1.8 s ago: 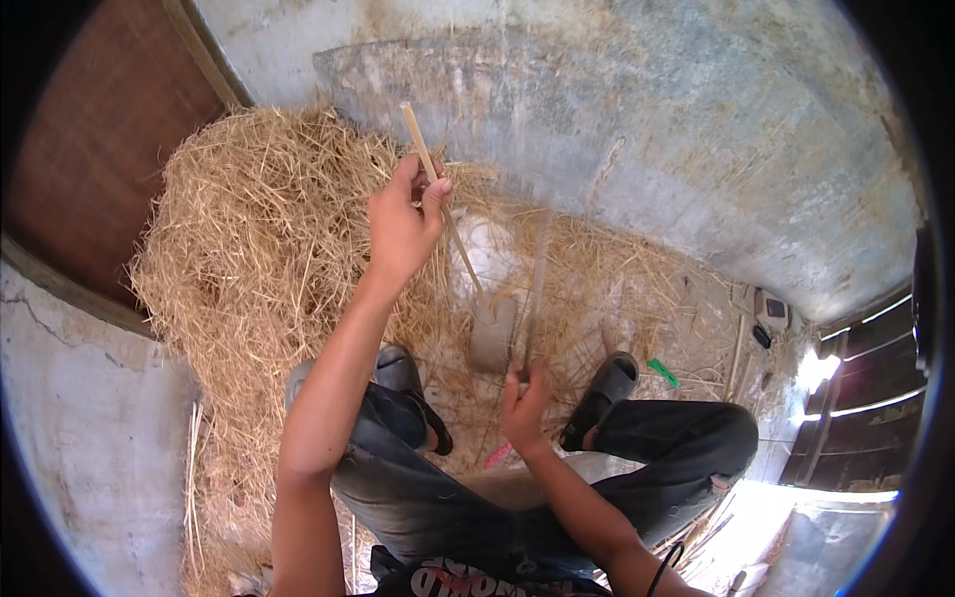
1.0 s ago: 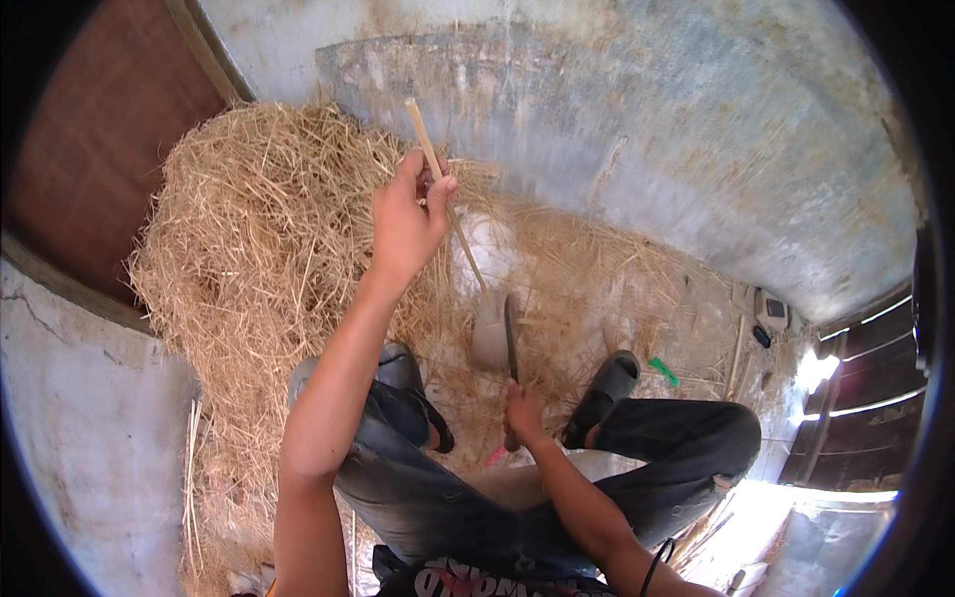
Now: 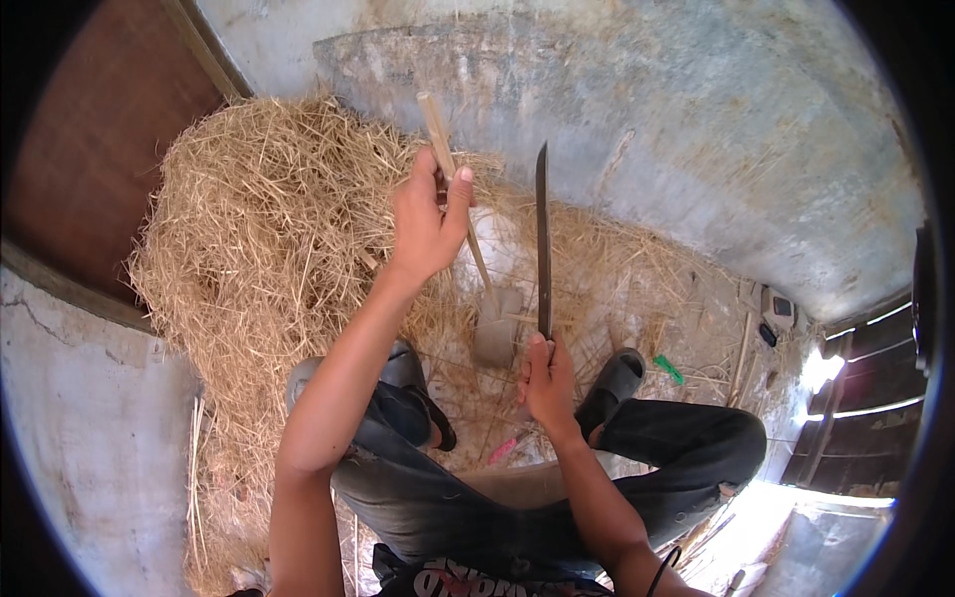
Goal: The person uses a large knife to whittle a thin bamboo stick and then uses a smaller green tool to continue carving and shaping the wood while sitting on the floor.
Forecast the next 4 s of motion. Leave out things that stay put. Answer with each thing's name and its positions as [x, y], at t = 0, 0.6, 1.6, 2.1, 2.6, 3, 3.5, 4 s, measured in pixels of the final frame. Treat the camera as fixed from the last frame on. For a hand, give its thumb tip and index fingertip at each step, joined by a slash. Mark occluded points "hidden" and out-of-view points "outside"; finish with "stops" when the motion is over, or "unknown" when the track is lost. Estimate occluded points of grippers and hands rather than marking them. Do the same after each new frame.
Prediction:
thin bamboo stick: [467, 221] [463, 229] [469, 153] [436, 152] [440, 148] [426, 163] [458, 164] [443, 151]
large knife with wooden handle: [545, 276] [594, 245] [510, 327] [518, 363] [499, 332] [583, 276] [556, 272] [555, 269]
left hand: [469, 167]/[460, 174] [418, 140]/[450, 182] [472, 163]/[486, 200] [442, 159]/[465, 197] [426, 158]/[453, 194] [428, 162]/[450, 195] [461, 169]/[475, 208] [445, 155]/[463, 195]
right hand: [537, 346]/[532, 358] [564, 327]/[548, 332] [513, 360]/[514, 362] [514, 373]/[514, 380] [513, 343]/[517, 351] [545, 335]/[537, 339] [521, 361]/[520, 364] [522, 353]/[518, 360]

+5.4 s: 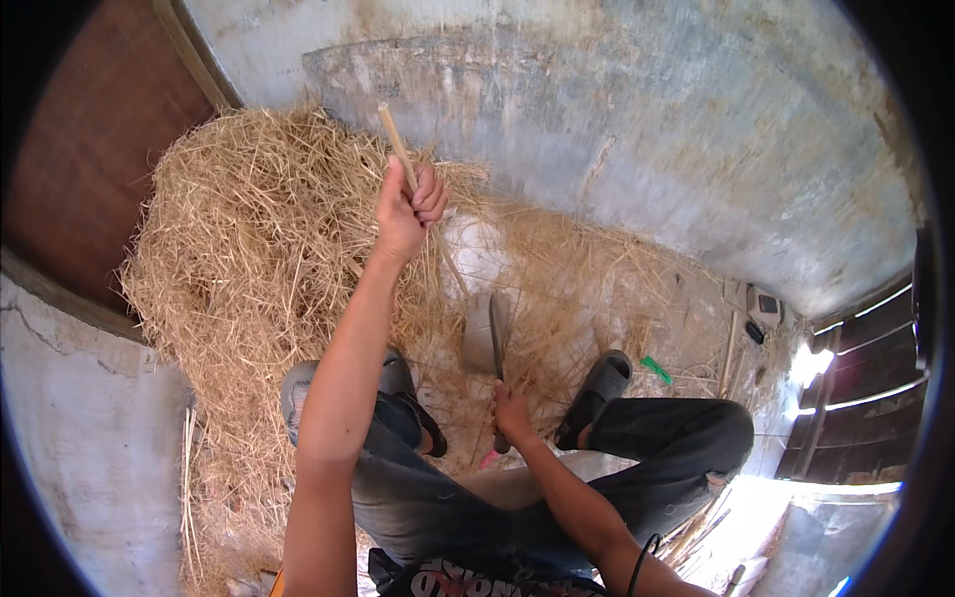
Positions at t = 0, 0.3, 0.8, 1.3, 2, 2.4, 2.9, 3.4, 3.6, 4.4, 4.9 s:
thin bamboo stick: [428, 216] [418, 225] [451, 222] [449, 199] [442, 233] [454, 236] [460, 230] [455, 230] [451, 233] [450, 234] [444, 232]
large knife with wooden handle: [498, 358] [499, 336] [487, 331] [503, 326] [550, 260] [526, 342] [508, 335] [491, 347] [512, 272] [494, 335] [526, 271]
left hand: [383, 151]/[413, 202] [348, 151]/[389, 201] [413, 147]/[438, 199] [438, 155]/[451, 206] [383, 165]/[414, 208] [405, 164]/[433, 212] [425, 160]/[449, 209] [415, 157]/[442, 208] [413, 158]/[439, 210] [412, 155]/[438, 204] [400, 152]/[430, 200]
right hand: [500, 383]/[498, 398] [498, 373]/[496, 387] [488, 362]/[485, 375] [498, 354]/[493, 371] [551, 316]/[534, 333] [524, 363]/[516, 382] [510, 354]/[500, 370] [490, 373]/[491, 383] [507, 341]/[499, 352] [486, 372]/[489, 373] [522, 332]/[506, 340]

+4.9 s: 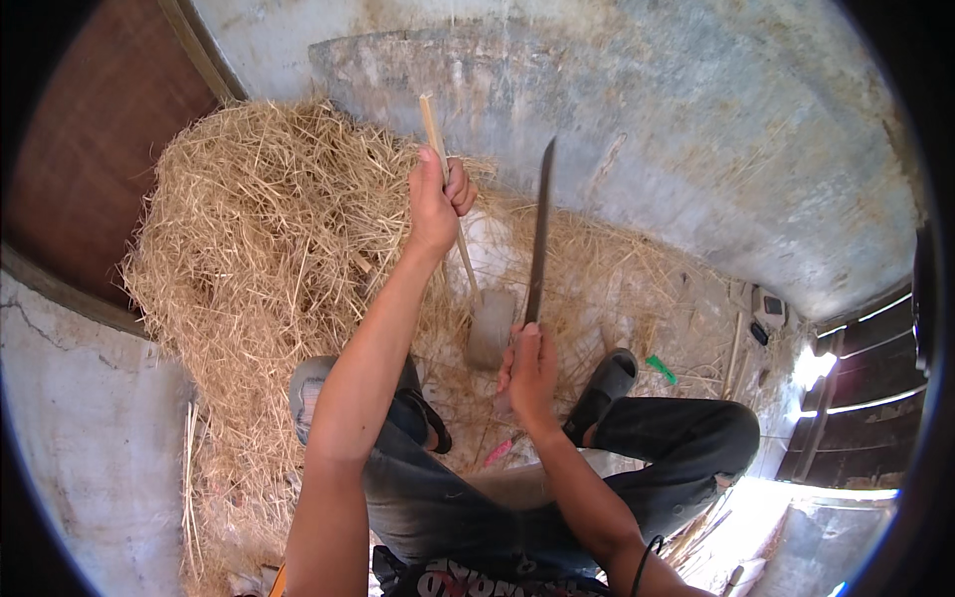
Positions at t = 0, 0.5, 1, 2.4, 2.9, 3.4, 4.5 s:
thin bamboo stick: [457, 228] [464, 224] [458, 235] [364, 160] [387, 235] [489, 212] [476, 190]
large knife with wooden handle: [537, 269] [543, 297] [502, 347] [465, 311] [579, 296] [713, 267] [609, 214]
left hand: [413, 145]/[443, 196] [432, 145]/[454, 198] [421, 146]/[447, 194] [357, 171]/[393, 206] [229, 211]/[285, 218] [277, 207]/[307, 193] [480, 196]/[485, 176]
right hand: [533, 331]/[515, 339] [548, 330]/[528, 344] [503, 370]/[493, 388] [462, 354]/[463, 355] [538, 315]/[542, 331] [650, 241]/[666, 253] [548, 298]/[568, 281]

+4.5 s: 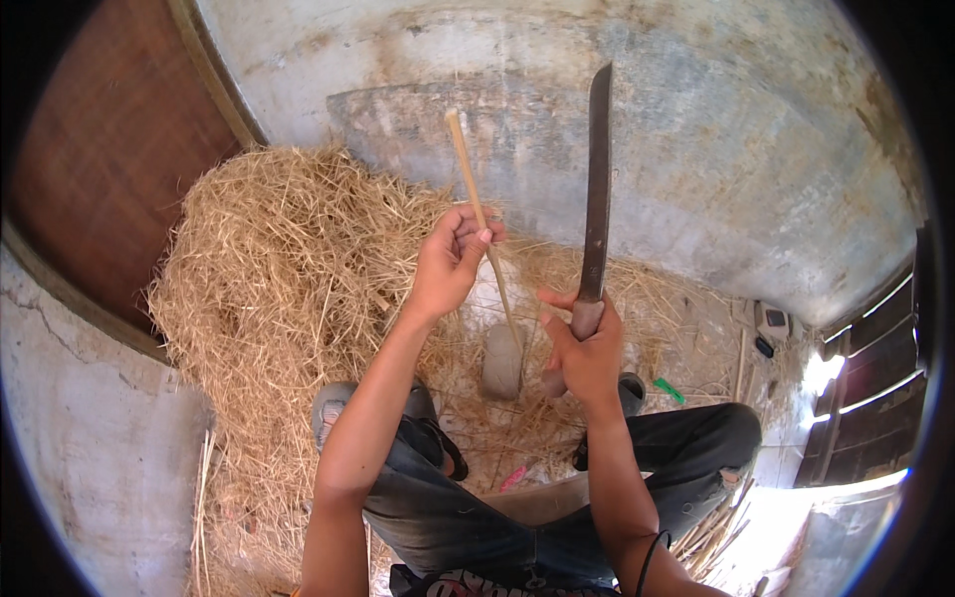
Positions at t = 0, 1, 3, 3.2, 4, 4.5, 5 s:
thin bamboo stick: [483, 227] [483, 237] [483, 233] [484, 226] [501, 230] [508, 239] [503, 243]
large knife with wooden handle: [595, 239] [514, 314] [582, 292] [606, 316] [687, 258] [663, 261] [532, 326]
left hand: [487, 231]/[491, 215] [487, 106]/[493, 85] [475, 101]/[490, 99] [476, 101]/[488, 95] [496, 89]/[501, 85] [494, 96]/[500, 92] [477, 105]/[490, 93]
right hand: [549, 314]/[565, 299] [514, 396]/[525, 397] [588, 357]/[569, 369] [579, 382]/[573, 375] [643, 365]/[616, 365] [644, 350]/[611, 356] [545, 387]/[530, 400]

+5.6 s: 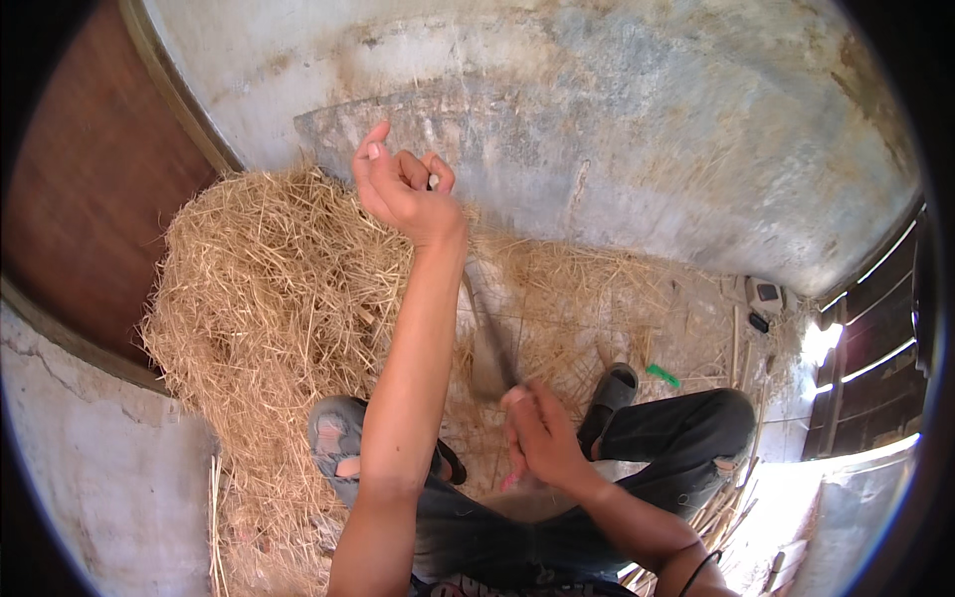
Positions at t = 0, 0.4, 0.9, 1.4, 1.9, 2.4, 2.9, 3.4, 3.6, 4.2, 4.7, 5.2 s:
thin bamboo stick: [461, 269] [454, 280] [465, 297] [461, 286] [433, 254] [446, 251] [434, 259] [428, 254] [427, 257] [450, 265] [459, 251] [467, 259]
large knife with wooden handle: [495, 340] [505, 367] [514, 365] [511, 398] [478, 371] [474, 323] [545, 274] [492, 365] [575, 302] [569, 294] [504, 362] [509, 360]
left hand: [365, 146]/[386, 127] [343, 158]/[364, 140] [352, 152]/[378, 131] [338, 160]/[366, 141] [338, 157]/[386, 128] [366, 151]/[425, 119] [335, 161]/[410, 125] [345, 156]/[419, 127] [334, 155]/[409, 126] [380, 158]/[462, 157] [405, 144]/[484, 152] [423, 139]/[490, 153]
right hand: [543, 376]/[531, 380] [543, 382]/[528, 389] [517, 395]/[512, 408] [505, 409]/[503, 426] [483, 384]/[486, 391] [478, 366]/[486, 375] [519, 356]/[515, 366] [517, 387]/[527, 393] [574, 369]/[566, 378] [562, 385]/[558, 386] [520, 396]/[532, 397] [509, 395]/[522, 399]

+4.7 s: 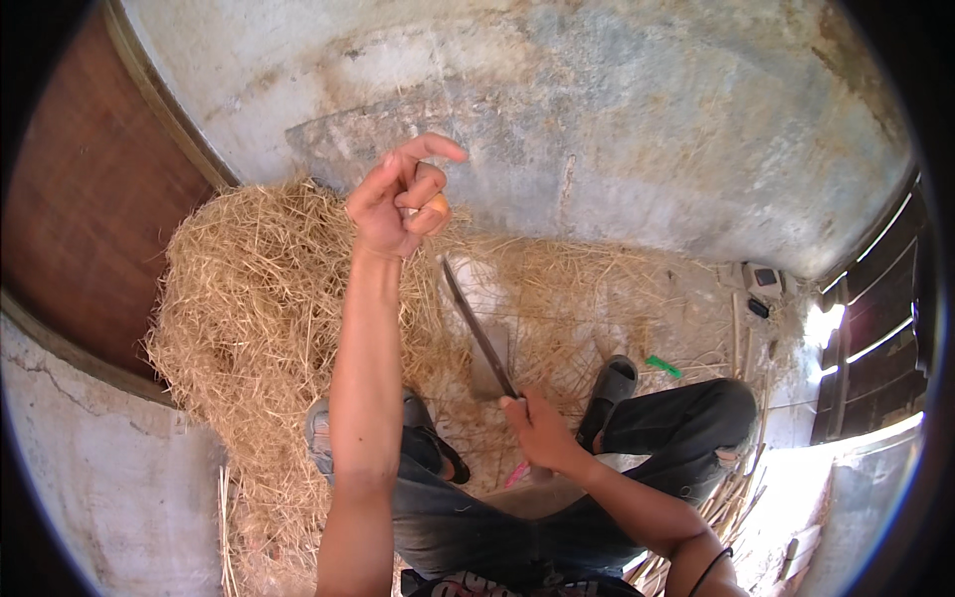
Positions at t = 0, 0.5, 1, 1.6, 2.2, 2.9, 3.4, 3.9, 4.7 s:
thin bamboo stick: [433, 246] [443, 254] [431, 246] [435, 270] [455, 257] [459, 252] [448, 249] [442, 253] [440, 254]
large knife with wooden handle: [491, 355] [499, 355] [487, 359] [500, 304] [523, 292] [541, 269] [537, 286] [529, 289] [506, 382]
left hand: [377, 149]/[451, 151] [393, 143]/[458, 151] [398, 156]/[448, 152] [372, 151]/[403, 155] [408, 124]/[431, 136] [414, 114]/[433, 125] [394, 119]/[415, 134] [386, 126]/[407, 143] [388, 127]/[405, 148]
right hand: [508, 388]/[521, 389] [500, 389]/[514, 393] [488, 383]/[501, 388] [506, 338]/[504, 355] [518, 336]/[515, 349] [508, 349]/[515, 347] [514, 354]/[520, 359] [511, 355]/[512, 358] [502, 389]/[507, 398]

